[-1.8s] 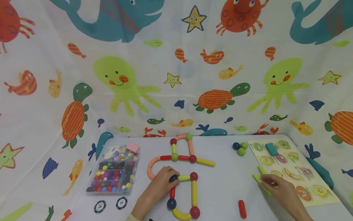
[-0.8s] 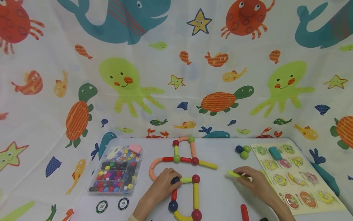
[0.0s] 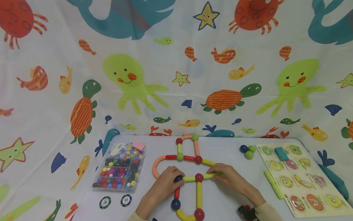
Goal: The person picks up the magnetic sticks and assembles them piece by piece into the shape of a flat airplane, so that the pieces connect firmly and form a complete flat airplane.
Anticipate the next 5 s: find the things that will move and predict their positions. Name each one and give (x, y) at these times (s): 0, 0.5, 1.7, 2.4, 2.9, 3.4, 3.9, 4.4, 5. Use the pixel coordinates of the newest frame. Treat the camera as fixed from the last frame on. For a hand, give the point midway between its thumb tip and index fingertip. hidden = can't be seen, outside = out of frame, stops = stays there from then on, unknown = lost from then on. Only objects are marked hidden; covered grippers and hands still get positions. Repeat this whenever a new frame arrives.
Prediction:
green magnetic ball: (249, 155) (249, 155) (249, 155) (234, 164) (226, 168) (225, 169) (222, 165) stops
right hand: (206, 177) (210, 174) (247, 152) (232, 162) (222, 167) (221, 166) (218, 163) (215, 161) (220, 161)

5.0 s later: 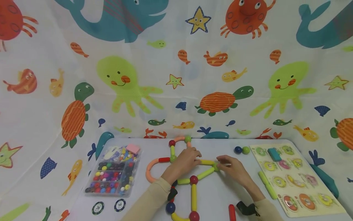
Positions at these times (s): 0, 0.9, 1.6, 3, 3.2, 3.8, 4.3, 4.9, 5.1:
short light green magnetic stick: (263, 178) (263, 178) (263, 178) (260, 177) (259, 176) (257, 173) (255, 172) (251, 167) (243, 165)
left hand: (198, 161) (197, 164) (194, 163) (167, 177) stops
right hand: (214, 163) (215, 164) (214, 164) (260, 180) (258, 178) (256, 175) (255, 174) (250, 169) (241, 166)

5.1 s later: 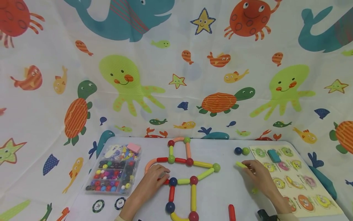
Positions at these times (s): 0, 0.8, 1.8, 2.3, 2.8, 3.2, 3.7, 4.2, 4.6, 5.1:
short light green magnetic stick: (243, 166) (225, 164) stops
short light green magnetic stick: (255, 190) (255, 190) (255, 190) (255, 189) (242, 182) (227, 174) (225, 173) stops
right hand: (241, 167) (224, 164) (249, 173) (250, 189) (236, 182) (223, 175) (220, 174) (238, 156) (248, 144) (245, 149)

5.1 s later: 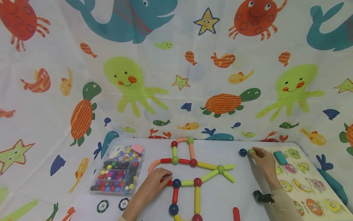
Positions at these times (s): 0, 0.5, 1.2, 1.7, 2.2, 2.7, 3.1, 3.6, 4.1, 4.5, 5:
green magnetic ball: (251, 153) (252, 152) (239, 165) stops
dark blue magnetic ball: (243, 153) (243, 153) (243, 153) (243, 153) (243, 153) (243, 152) (244, 152) (251, 161) (242, 183) (239, 182) (239, 182)
left hand: (170, 178) (172, 179) (173, 180) (173, 180) (172, 180) (172, 179) (172, 179) (172, 179) (172, 180) (172, 180) (182, 175)
right hand: (250, 151) (251, 152) (236, 163) (236, 164) (245, 153) (242, 149) (243, 151) (250, 160) (239, 182) (236, 183) (236, 182)

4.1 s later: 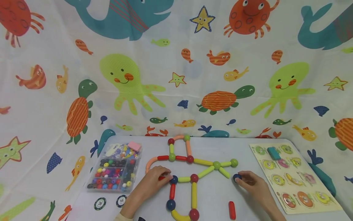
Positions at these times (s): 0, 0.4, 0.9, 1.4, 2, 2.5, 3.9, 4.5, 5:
short red magnetic stick: (232, 210) (232, 210) (232, 210) (232, 210) (232, 210) (232, 210) (232, 210) (233, 205) (242, 169)
left hand: (169, 176) (169, 176) (178, 171) (219, 171) (224, 175) (224, 173) (172, 171) (169, 172) (168, 173)
right hand: (234, 177) (232, 178) (231, 177) (231, 177) (231, 177) (231, 177) (226, 207) (226, 202) (239, 167)

